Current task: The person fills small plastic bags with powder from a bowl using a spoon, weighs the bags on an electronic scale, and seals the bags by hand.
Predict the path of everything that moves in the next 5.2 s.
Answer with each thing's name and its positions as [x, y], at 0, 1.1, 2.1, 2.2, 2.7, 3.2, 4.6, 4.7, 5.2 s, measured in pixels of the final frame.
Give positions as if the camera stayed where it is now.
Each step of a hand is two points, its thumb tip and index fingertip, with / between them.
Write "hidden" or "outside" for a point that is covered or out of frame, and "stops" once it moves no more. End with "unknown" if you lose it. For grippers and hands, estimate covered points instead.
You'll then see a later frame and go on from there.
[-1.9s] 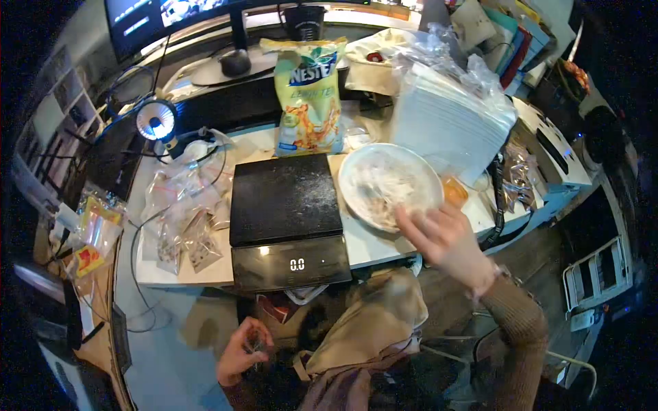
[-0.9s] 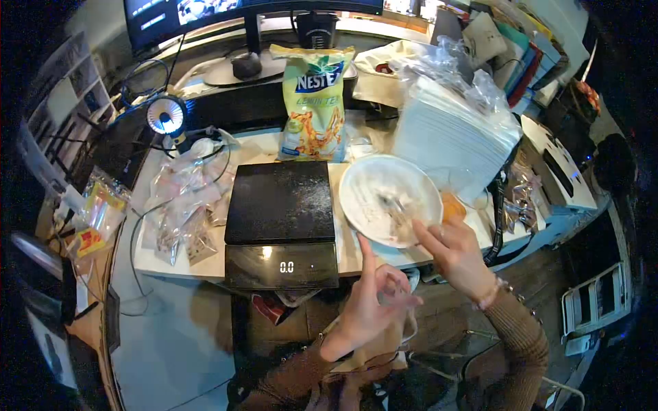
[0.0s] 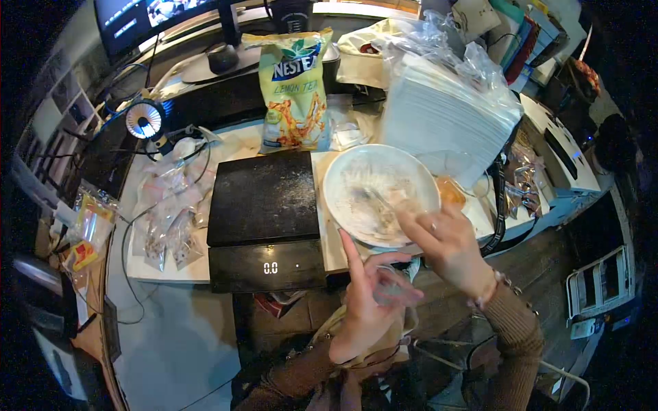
metal spoon: [387, 206] [391, 225] [416, 219] [411, 223] [394, 226] [417, 186] [409, 203] [432, 191] [391, 223]
small clear plastic bag: [390, 287] [389, 287] [388, 284] [386, 282] [387, 281] [341, 195] [384, 301] [385, 295] [386, 283]
left hand: [409, 287]/[336, 234] [418, 294]/[347, 236] [415, 295]/[346, 228] [414, 290]/[341, 226] [414, 288]/[340, 224] [360, 228]/[340, 160] [404, 309]/[348, 240] [406, 298]/[341, 234] [413, 292]/[340, 226]
right hand: [430, 234]/[405, 209] [433, 248]/[424, 235] [444, 237]/[438, 230] [436, 239]/[430, 233] [424, 236]/[413, 236] [470, 189]/[456, 189] [439, 218]/[434, 208] [456, 210]/[451, 201] [423, 238]/[415, 234]

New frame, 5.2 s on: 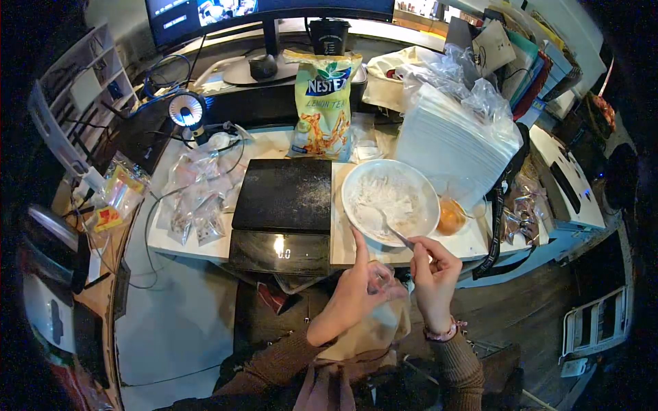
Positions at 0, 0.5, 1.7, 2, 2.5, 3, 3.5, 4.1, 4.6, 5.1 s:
metal spoon: [392, 229] [403, 218] [424, 150] [409, 186] [371, 222] [373, 213] [388, 243] [401, 235] [404, 230] [413, 214]
small clear plastic bag: [380, 279] [355, 304] [373, 160] [349, 273] [378, 282] stops
left hand: [403, 292]/[349, 226] [369, 316]/[363, 267] [389, 182]/[384, 159] [380, 288]/[362, 226] [398, 289]/[349, 230] [397, 290]/[352, 230] [398, 290]/[349, 231] [402, 289]/[354, 229] [401, 292]/[354, 232] [404, 294]/[358, 233]
right hand: [417, 245]/[410, 241] [437, 219]/[425, 219] [471, 179]/[463, 163] [434, 202]/[426, 183] [400, 262]/[383, 240] [398, 250]/[380, 226] [418, 283]/[404, 263] [425, 264]/[408, 245] [428, 264]/[411, 243] [433, 238]/[422, 215]

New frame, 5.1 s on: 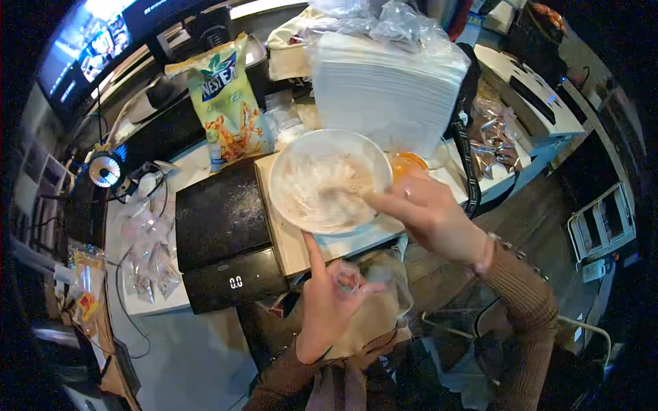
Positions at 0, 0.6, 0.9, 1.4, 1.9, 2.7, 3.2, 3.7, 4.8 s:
metal spoon: [352, 194] [344, 189] [386, 186] [351, 216] [335, 208] [321, 131] [319, 92] [354, 160] [332, 220]
small clear plastic bag: [347, 279] [345, 276] [343, 278] [347, 279] [354, 307] [285, 155] [262, 137] [192, 222] [337, 280]
left hand: [379, 283]/[302, 233] [374, 280]/[299, 230] [373, 282]/[296, 230] [376, 283]/[295, 231] [364, 316]/[349, 265] [307, 175]/[286, 156] [289, 134]/[279, 123] [154, 165]/[185, 147] [362, 276]/[291, 227]
right hand: [389, 213]/[361, 192] [388, 208]/[364, 191] [413, 201]/[406, 190] [380, 220]/[370, 220] [375, 203]/[361, 205] [360, 104]/[349, 114] [400, 106]/[379, 94] [389, 164]/[378, 154] [361, 227]/[351, 222]

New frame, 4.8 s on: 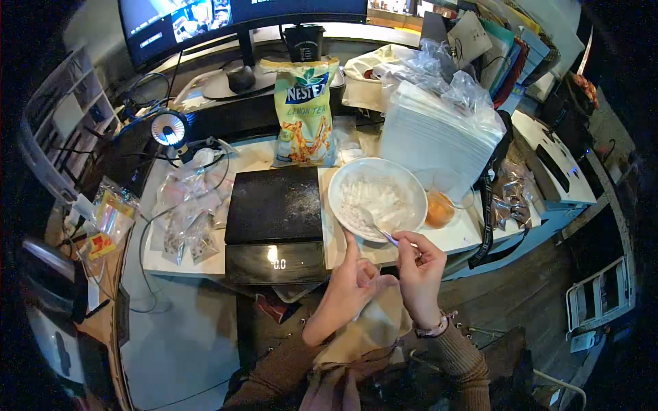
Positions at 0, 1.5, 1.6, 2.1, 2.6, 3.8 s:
metal spoon: [381, 230] [379, 167] [383, 161] [381, 231] [390, 220] [381, 210]
small clear plastic bag: [371, 281] [356, 176] [352, 173] [348, 302] [345, 298] [349, 303]
left hand: [394, 281]/[342, 230] [385, 191]/[358, 156] [384, 185]/[355, 155] [371, 307]/[351, 265] [371, 308]/[345, 253] [371, 314]/[348, 257]
right hand: [403, 240]/[396, 235] [405, 168]/[397, 166] [418, 168]/[409, 163] [415, 240]/[407, 235] [422, 238]/[415, 229] [407, 226]/[401, 215]

